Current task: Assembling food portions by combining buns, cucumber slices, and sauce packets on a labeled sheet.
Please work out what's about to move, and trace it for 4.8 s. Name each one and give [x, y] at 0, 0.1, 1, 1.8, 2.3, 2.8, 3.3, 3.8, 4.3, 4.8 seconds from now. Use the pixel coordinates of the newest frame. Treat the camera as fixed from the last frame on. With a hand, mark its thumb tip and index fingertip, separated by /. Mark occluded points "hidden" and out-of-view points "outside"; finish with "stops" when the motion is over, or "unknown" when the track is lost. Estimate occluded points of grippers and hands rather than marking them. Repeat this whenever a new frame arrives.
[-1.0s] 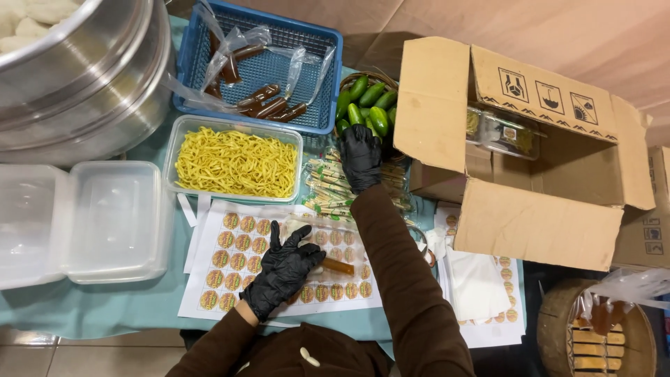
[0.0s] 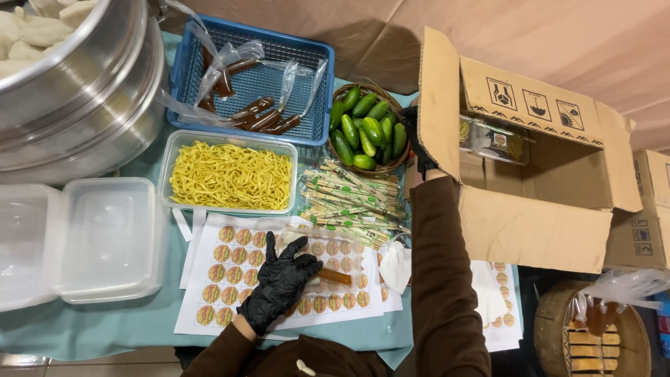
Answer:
cut green cucumber piece: [364, 162] [364, 162] [363, 163] [349, 218] [316, 246] [317, 248] stops
left hand: [311, 270]/[318, 265] [311, 270]/[318, 266] [314, 272]/[318, 268] [308, 269]/[317, 267] [297, 263]/[304, 245] [306, 265]/[316, 244] [305, 260]/[314, 238] [296, 251]/[306, 227] [263, 223]/[266, 199] [270, 183]/[253, 158]
right hand: [373, 138]/[390, 120] [373, 139]/[391, 120] [366, 156]/[382, 137] [354, 224]/[359, 214] [316, 251]/[322, 238] [322, 259]/[324, 251] [335, 257]/[329, 254] [346, 254]/[339, 250] [332, 263]/[322, 252] [344, 259]/[339, 249]

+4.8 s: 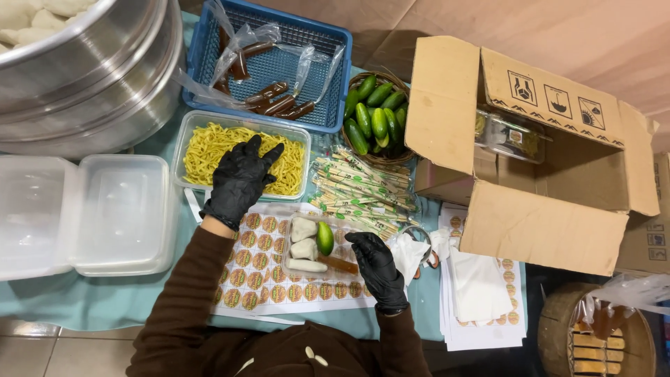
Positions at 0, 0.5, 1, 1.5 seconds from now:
cut green cucumber piece: [325, 238] [325, 238] [308, 235] [294, 239]
clear plastic portion box with buns and sauce: [328, 248] [328, 248] [310, 247] [299, 248]
handful of yellow noodles: hidden [249, 147] [270, 143] [324, 181]
left hand: [283, 165]/[267, 139] [269, 133]/[259, 129] [282, 144]/[273, 125] [308, 190]/[327, 169]
right hand: [353, 245]/[349, 236] [370, 240]/[369, 228] [348, 243]/[351, 225] [354, 231]/[358, 212]

